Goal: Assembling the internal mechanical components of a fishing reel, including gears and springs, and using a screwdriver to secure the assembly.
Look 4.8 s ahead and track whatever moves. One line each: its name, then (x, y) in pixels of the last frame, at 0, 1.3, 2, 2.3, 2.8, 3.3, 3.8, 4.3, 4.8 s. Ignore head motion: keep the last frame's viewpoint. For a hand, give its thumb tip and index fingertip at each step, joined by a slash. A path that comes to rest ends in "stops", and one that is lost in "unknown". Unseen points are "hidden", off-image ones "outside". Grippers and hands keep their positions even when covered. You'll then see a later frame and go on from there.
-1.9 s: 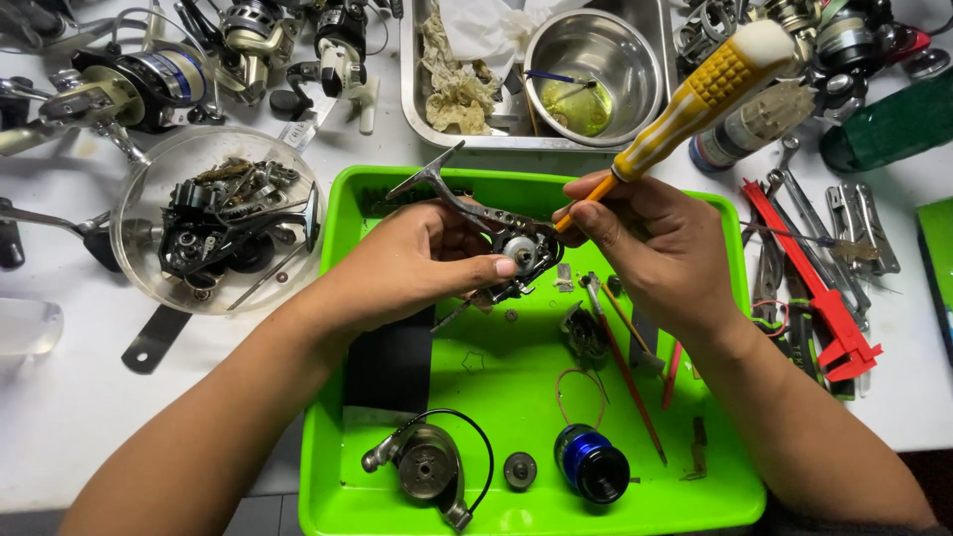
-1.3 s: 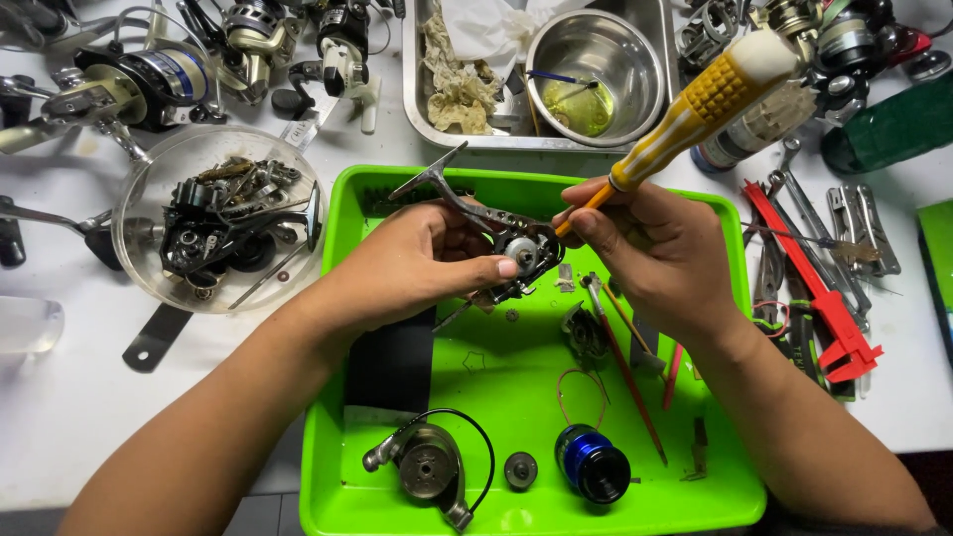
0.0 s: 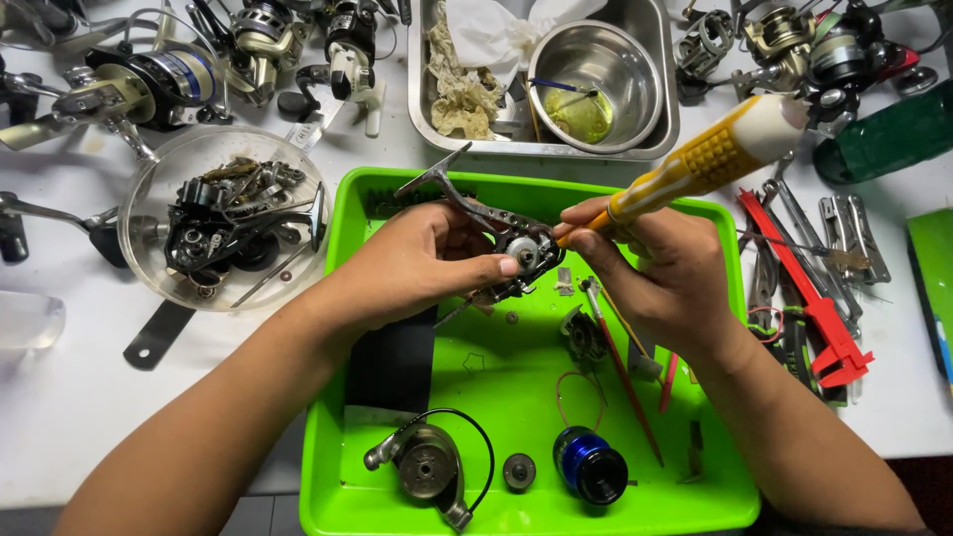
yellow and white screwdriver: (682, 173) (692, 192) (683, 226) (691, 227) (700, 220) (701, 224) (693, 232) (694, 245) (695, 242)
right hand: (574, 236)/(568, 218) (574, 236)/(574, 216) (571, 249)/(573, 227) (576, 249)/(572, 229) (578, 243)/(579, 229) (578, 244)/(574, 227) (573, 249)/(575, 230) (575, 253)/(569, 238) (578, 252)/(569, 236)

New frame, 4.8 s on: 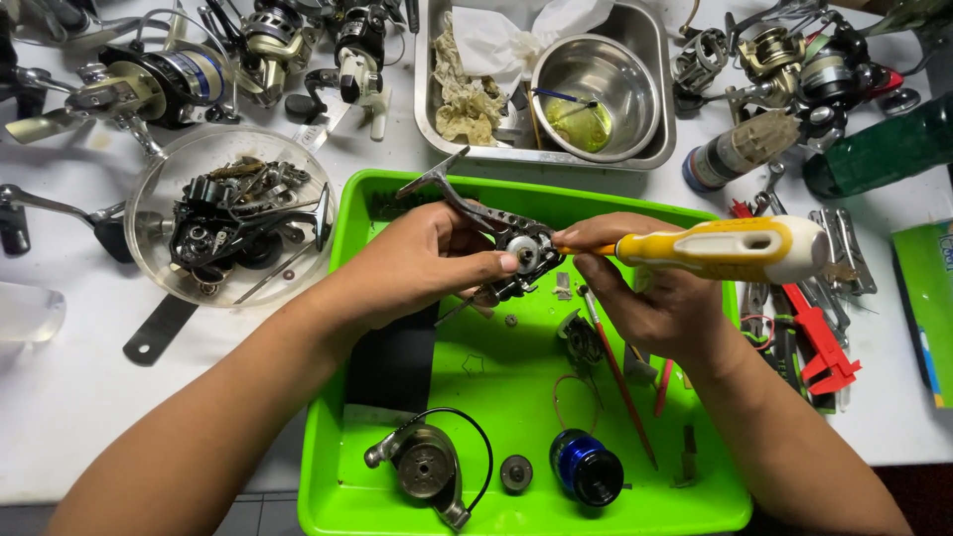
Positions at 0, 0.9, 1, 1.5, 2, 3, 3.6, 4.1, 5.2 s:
yellow and white screwdriver: (694, 249) (683, 234) (682, 235) (685, 233) (688, 243) (684, 165) (681, 159) (689, 164) (684, 214)
right hand: (580, 256)/(571, 240) (576, 257)/(575, 241) (573, 259)/(577, 242) (572, 254)/(579, 244) (577, 261)/(580, 248) (582, 229)/(580, 230) (584, 228)/(583, 228) (585, 229)/(584, 226) (572, 250)/(575, 240)

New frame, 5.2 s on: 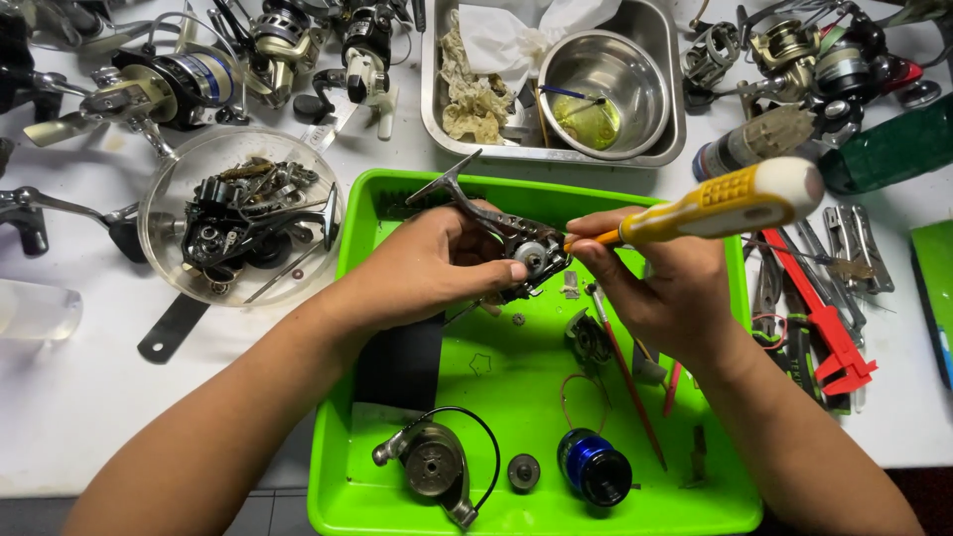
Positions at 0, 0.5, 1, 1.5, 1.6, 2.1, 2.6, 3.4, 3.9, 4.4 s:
open metal fishing reel body: (512, 235) (511, 232) (511, 234) (509, 233) (510, 236) (510, 240) (505, 239) (453, 201) (460, 219) (463, 221)
yellow and white screwdriver: (694, 211) (674, 217) (676, 223) (685, 247) (683, 236) (672, 215) (657, 213) (614, 226) (605, 236) (599, 240)
left hand: (528, 270)/(523, 253) (527, 268)/(535, 254) (526, 265)/(531, 252) (527, 265)/(535, 249) (528, 268)/(535, 256) (535, 279)/(541, 252) (527, 274)/(529, 264) (492, 217)/(486, 178) (496, 230)/(483, 173) (494, 233)/(490, 176)
right hand: (579, 248)/(583, 238) (572, 258)/(571, 227) (575, 258)/(575, 240) (590, 257)/(577, 224) (583, 260)/(581, 244) (573, 257)/(616, 180) (593, 269)/(767, 164) (640, 254)/(640, 223) (600, 264)/(633, 224) (602, 251)/(608, 236)

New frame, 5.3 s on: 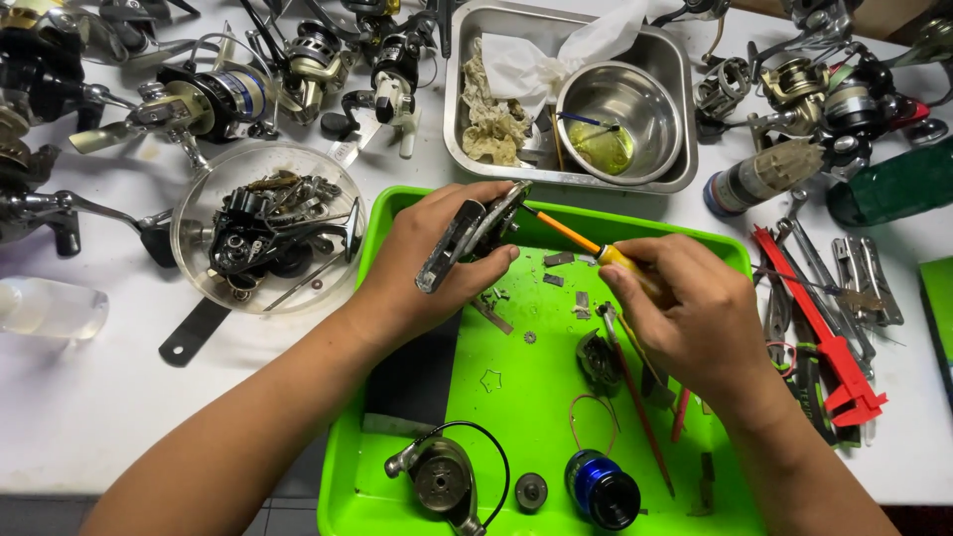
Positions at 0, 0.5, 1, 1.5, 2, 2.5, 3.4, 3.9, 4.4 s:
open metal fishing reel body: (478, 234) (476, 236) (477, 238) (478, 241) (481, 246) (479, 240) (482, 243) (488, 254) (491, 254)
yellow and white screwdriver: (614, 259) (612, 265) (612, 260) (614, 261) (613, 263) (611, 261) (598, 261) stops
right hand: (608, 272)/(619, 253) (599, 285)/(626, 253) (613, 270)/(611, 246) (606, 279)/(622, 256) (606, 282)/(615, 242) (604, 277)/(618, 248) (590, 290)/(600, 236) (595, 288)/(587, 252) (599, 290)/(587, 256)

